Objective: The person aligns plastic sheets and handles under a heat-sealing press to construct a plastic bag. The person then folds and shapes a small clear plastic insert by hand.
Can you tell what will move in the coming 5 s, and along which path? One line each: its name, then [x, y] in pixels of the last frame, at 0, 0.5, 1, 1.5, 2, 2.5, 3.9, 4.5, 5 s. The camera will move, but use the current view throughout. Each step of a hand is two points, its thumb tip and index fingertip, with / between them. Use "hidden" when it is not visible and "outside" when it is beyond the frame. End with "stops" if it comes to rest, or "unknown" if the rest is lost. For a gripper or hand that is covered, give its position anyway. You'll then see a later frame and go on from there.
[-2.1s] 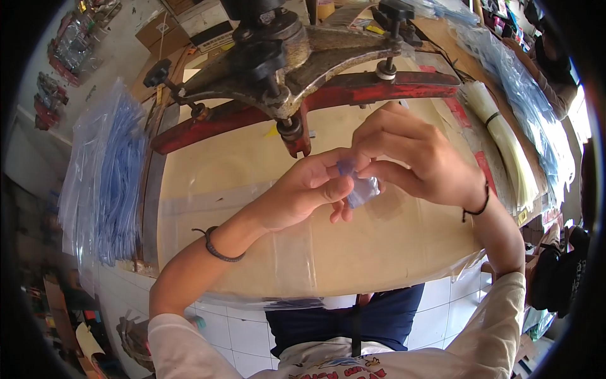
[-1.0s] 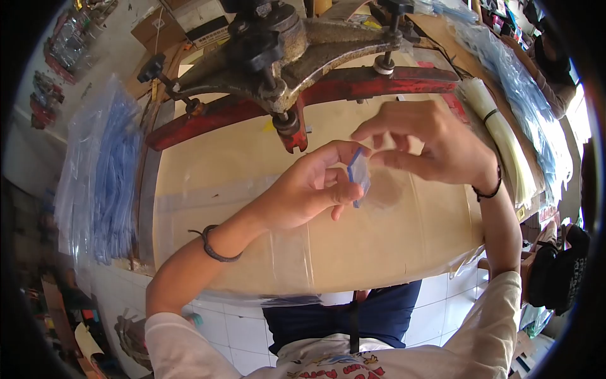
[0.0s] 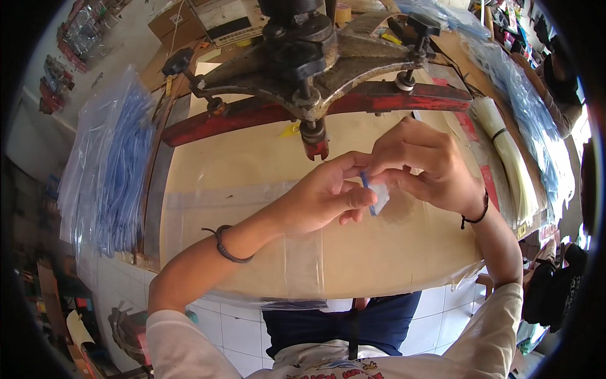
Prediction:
stack of small bluish plastic squares: [374, 194] [374, 183] [372, 187] [372, 196] [371, 191] [372, 180] [372, 189] [371, 191] [376, 187]
small clear plastic square: hidden [405, 175] [397, 205] hidden hidden hidden hidden hidden hidden
left hand: [376, 194]/[383, 172] [376, 192]/[383, 165] [377, 209]/[377, 169] [379, 200]/[378, 172] [376, 192]/[376, 173] [376, 184]/[379, 166] [375, 186]/[376, 173] [377, 188]/[377, 174] [376, 183]/[386, 170]
right hand: [381, 180]/[375, 169] [410, 147]/[399, 128] [410, 186]/[406, 178] [383, 193]/[367, 171] [383, 185]/[371, 167] [424, 188]/[417, 191] [380, 184]/[368, 164] stops

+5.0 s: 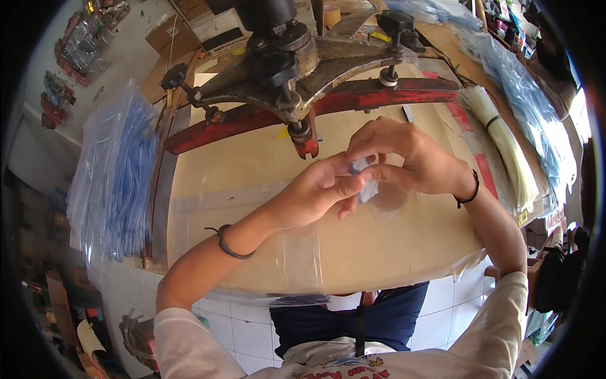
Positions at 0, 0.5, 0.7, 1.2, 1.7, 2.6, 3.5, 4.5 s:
stack of small bluish plastic squares: [365, 181] [493, 132] [524, 161] [503, 189] hidden hidden hidden [367, 172]
left hand: [361, 176]/[376, 164] [369, 178]/[380, 174] [369, 180]/[379, 176] [367, 180]/[378, 176] [368, 180]/[378, 177] [368, 178]/[378, 177] [364, 179]/[375, 178] [366, 206]/[372, 171]
right hand: [365, 175]/[356, 159] [499, 131]/[498, 107] [525, 152]/[524, 145] [502, 180]/[507, 180] [503, 184]/[510, 182] [519, 175]/[523, 176] [504, 185]/[508, 184] [381, 172]/[368, 167]

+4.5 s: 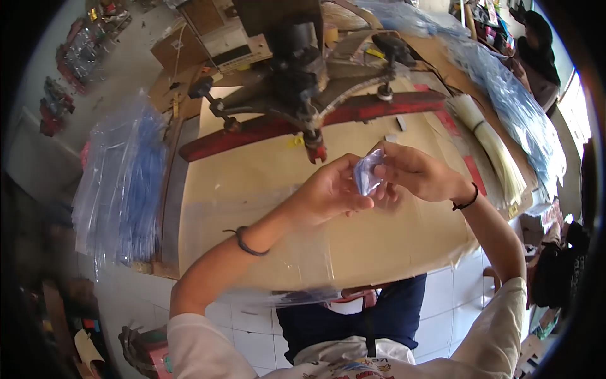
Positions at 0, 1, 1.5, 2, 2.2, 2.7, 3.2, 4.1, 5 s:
stack of small bluish plastic squares: [368, 172] [371, 185] [365, 174] [363, 178] [363, 179] [363, 184] [375, 183] [369, 190] [351, 183]
left hand: [370, 200]/[372, 172] [368, 201]/[381, 181] [366, 193]/[377, 171] [363, 204]/[374, 172] [365, 206]/[377, 168] [364, 196]/[379, 165] [365, 195]/[369, 170] [367, 212]/[376, 169] [365, 185]/[369, 166]
right hand: [381, 172]/[369, 169] [393, 188]/[383, 172] [380, 197]/[371, 171] [387, 199]/[378, 181] [387, 199]/[379, 183] [380, 195]/[370, 167] [390, 183]/[379, 168] [387, 179]/[380, 162] [393, 158]/[382, 139]

